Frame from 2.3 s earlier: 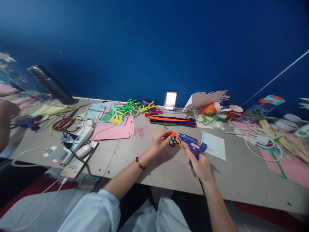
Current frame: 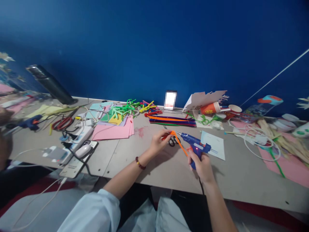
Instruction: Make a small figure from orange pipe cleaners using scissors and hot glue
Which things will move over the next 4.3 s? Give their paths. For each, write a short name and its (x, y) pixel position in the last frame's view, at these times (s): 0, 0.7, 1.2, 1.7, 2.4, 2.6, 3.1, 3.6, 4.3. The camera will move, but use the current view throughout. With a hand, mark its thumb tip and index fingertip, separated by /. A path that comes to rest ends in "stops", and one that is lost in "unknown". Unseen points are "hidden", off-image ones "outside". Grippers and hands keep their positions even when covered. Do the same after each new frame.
blue hot glue gun: (196, 146) (210, 144) (230, 153) stops
long orange pipe cleaner: (186, 152) (192, 168) (194, 165) (192, 162) (196, 157) (197, 155) (200, 151) stops
left hand: (172, 136)/(172, 133) (171, 134)/(170, 132) (170, 133)/(169, 131) (168, 131)/(167, 128) (169, 133)/(169, 130) (169, 133)/(169, 130) (169, 134)/(170, 131) stops
right hand: (190, 150)/(187, 151) (208, 148)/(201, 152) (231, 152)/(233, 166) (227, 151)/(237, 161) (175, 134)/(173, 132) (176, 134)/(173, 132) (177, 134)/(173, 133) stops

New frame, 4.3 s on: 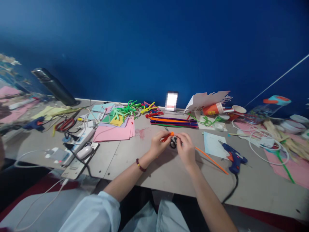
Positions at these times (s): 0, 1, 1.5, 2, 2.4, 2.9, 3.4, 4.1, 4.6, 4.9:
long orange pipe cleaner: (203, 153) (211, 167) (211, 168) (211, 170) (212, 174) (211, 175) (211, 176) (211, 176) (207, 172) (207, 173)

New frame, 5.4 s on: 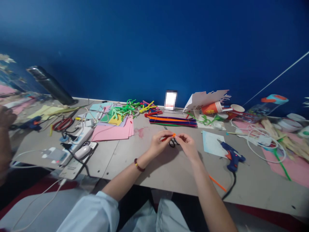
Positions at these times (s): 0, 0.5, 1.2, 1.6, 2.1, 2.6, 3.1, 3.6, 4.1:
folded orange pipe cleaner figure: (170, 137) (170, 137) (170, 135) (170, 135) (170, 135) (170, 137) (170, 136) (170, 137) (166, 143)
long orange pipe cleaner: (211, 179) (210, 177) (209, 175) (210, 177) (210, 178) (213, 181) (215, 184) (215, 183) (209, 174)
right hand: (175, 136)/(176, 139) (175, 136)/(177, 139) (175, 136)/(176, 137) (176, 136)/(176, 137) (176, 136)/(176, 137) (176, 136)/(175, 134) (176, 137)/(175, 134) (176, 136)/(175, 135) (174, 139)/(172, 134)

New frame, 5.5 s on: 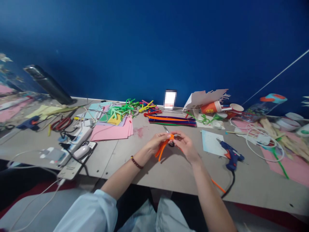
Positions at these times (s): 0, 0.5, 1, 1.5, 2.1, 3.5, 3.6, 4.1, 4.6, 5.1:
long orange pipe cleaner: (213, 182) (215, 183) (215, 183) (214, 183) (213, 182) (211, 179) (211, 179) (209, 175) (209, 173) (206, 171)

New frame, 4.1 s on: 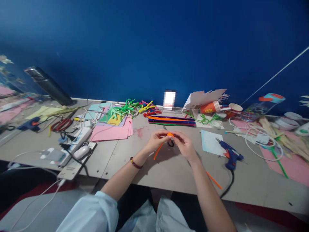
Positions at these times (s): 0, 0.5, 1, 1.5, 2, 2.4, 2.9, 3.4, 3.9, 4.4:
long orange pipe cleaner: (209, 175) (208, 173) (206, 170) (204, 168) (207, 172) (214, 180) (199, 162) (198, 160) (198, 164) (203, 173)
left hand: (172, 138)/(171, 135) (172, 137)/(170, 134) (172, 137)/(168, 133) (171, 136)/(170, 132) (168, 132)/(166, 129) (168, 142)/(167, 140) (170, 135)/(170, 134) (169, 135)/(170, 136) (169, 136)/(169, 136) (158, 128)/(159, 130)
right hand: (173, 137)/(170, 134) (174, 136)/(173, 133) (174, 137)/(172, 136) (175, 136)/(172, 135) (177, 134)/(174, 133) (178, 134)/(178, 136) (175, 136)/(172, 136) (173, 137)/(170, 137) (172, 138)/(171, 141) (170, 140)/(171, 144)

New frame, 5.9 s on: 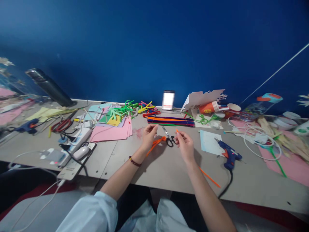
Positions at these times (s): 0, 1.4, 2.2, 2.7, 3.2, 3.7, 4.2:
folded orange pipe cleaner figure: (157, 142) (157, 142) (157, 142) (164, 139) stops
long orange pipe cleaner: (203, 172) (186, 175) (181, 162) (173, 141) stops
left hand: (158, 126)/(157, 128) (206, 123)/(209, 124) (165, 130)/(167, 132) (168, 135)/(167, 134) (166, 134)/(167, 135) (166, 137)/(167, 137) (159, 133)/(159, 136)
right hand: (177, 133)/(175, 134) (166, 178)/(162, 178) (170, 137)/(168, 139) stops

